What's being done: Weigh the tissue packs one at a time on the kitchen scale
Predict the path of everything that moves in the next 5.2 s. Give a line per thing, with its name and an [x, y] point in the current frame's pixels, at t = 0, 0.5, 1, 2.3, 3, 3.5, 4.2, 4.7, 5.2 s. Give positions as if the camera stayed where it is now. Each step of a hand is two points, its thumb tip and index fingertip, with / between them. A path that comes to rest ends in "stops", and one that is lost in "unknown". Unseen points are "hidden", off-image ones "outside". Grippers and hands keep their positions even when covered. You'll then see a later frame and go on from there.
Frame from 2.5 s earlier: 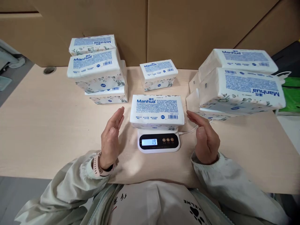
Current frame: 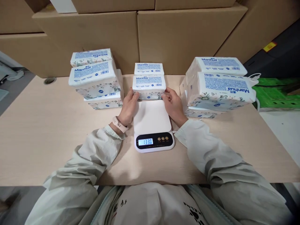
white Manhua tissue pack: [223, 91] [223, 91] [173, 98] [154, 110] [154, 110] [158, 104] [147, 57] [147, 61] [147, 61]
white Manhua tissue pack: [202, 112] [202, 112] [202, 112] [202, 112] [202, 112] [202, 112] [202, 112] [202, 112] [181, 97]
left hand: [140, 90]/[142, 86] [186, 83]/[196, 83] [132, 112]/[150, 95] [118, 126]/[125, 116] [120, 127]/[125, 115] [138, 134]/[136, 109] [137, 65]/[132, 52] [185, 92]/[186, 98] [144, 106]/[159, 99]

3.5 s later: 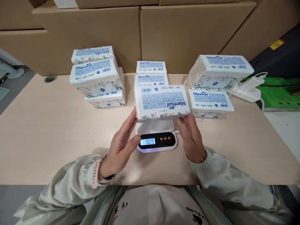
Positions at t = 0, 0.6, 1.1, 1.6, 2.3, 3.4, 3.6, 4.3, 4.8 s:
white Manhua tissue pack: [162, 103] [150, 54] [151, 57] stops
white Manhua tissue pack: [210, 103] [210, 103] [210, 103] [188, 96] [157, 108] [157, 108] [157, 108] [157, 108] [157, 105]
left hand: [142, 134]/[140, 108] [140, 63]/[135, 50] [190, 91]/[191, 97] [148, 105]/[164, 98] [115, 119]/[129, 107] [103, 118]/[126, 120] [104, 118]/[126, 120] [105, 120]/[128, 119] [125, 128]/[134, 110]
right hand: [178, 125]/[180, 101] [156, 63]/[166, 45] [259, 103]/[251, 95] [212, 118]/[216, 94] [208, 114]/[193, 105] [213, 115]/[187, 118] [212, 115]/[187, 118] [206, 118]/[184, 119] [179, 129]/[181, 104]

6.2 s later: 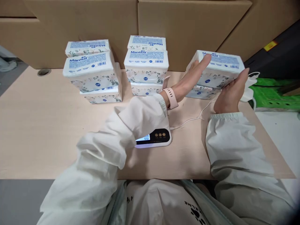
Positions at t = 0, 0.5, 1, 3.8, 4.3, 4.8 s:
white Manhua tissue pack: [217, 69] [156, 104] [153, 107] [202, 96] [193, 89] [193, 89]
white Manhua tissue pack: [201, 92] [201, 92] [201, 92] [201, 92] [201, 69] [233, 41]
right hand: [248, 69]/[229, 63] [173, 126]/[177, 101] [191, 127]/[185, 110] [212, 100]/[216, 96] [223, 70]/[209, 72] unknown

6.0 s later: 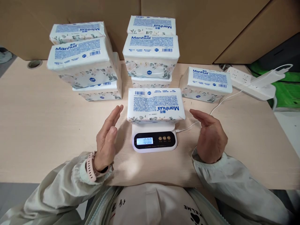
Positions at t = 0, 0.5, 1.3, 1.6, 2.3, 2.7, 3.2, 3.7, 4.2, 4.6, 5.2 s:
white Manhua tissue pack: [151, 55] [151, 55] [151, 55] [151, 55] [156, 57] [156, 104] stops
white Manhua tissue pack: [156, 106] [156, 106] [227, 67] [223, 60] stops
left hand: [116, 127]/[117, 108] [114, 126]/[118, 107] [213, 71]/[217, 55] [204, 77]/[205, 62] [132, 75]/[140, 54] [135, 136]/[132, 107] [122, 130]/[118, 106] [122, 129]/[120, 107] stops
right hand: [208, 125]/[196, 112] [207, 117]/[187, 116] [220, 86]/[255, 67] [204, 86]/[243, 65] unknown

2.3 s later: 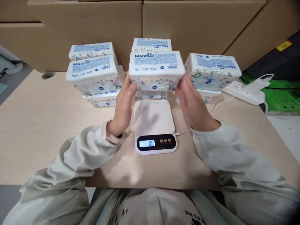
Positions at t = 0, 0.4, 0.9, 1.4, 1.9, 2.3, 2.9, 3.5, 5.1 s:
white Manhua tissue pack: [152, 94] [152, 94] [152, 94] [152, 94] [152, 94] [152, 94] [152, 94] [152, 94] [161, 85]
white Manhua tissue pack: [157, 70] [157, 108] stops
left hand: [138, 84]/[144, 68] [139, 136]/[136, 110] [127, 130]/[124, 110] [127, 130]/[126, 111] stops

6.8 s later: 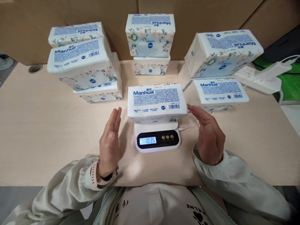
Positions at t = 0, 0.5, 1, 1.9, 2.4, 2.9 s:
white Manhua tissue pack: [150, 35] [150, 35] [150, 35] [150, 35] [157, 52] [165, 76]
left hand: [113, 129]/[115, 109] [114, 129]/[116, 110] [112, 126]/[114, 106] [221, 63]/[213, 52] unknown

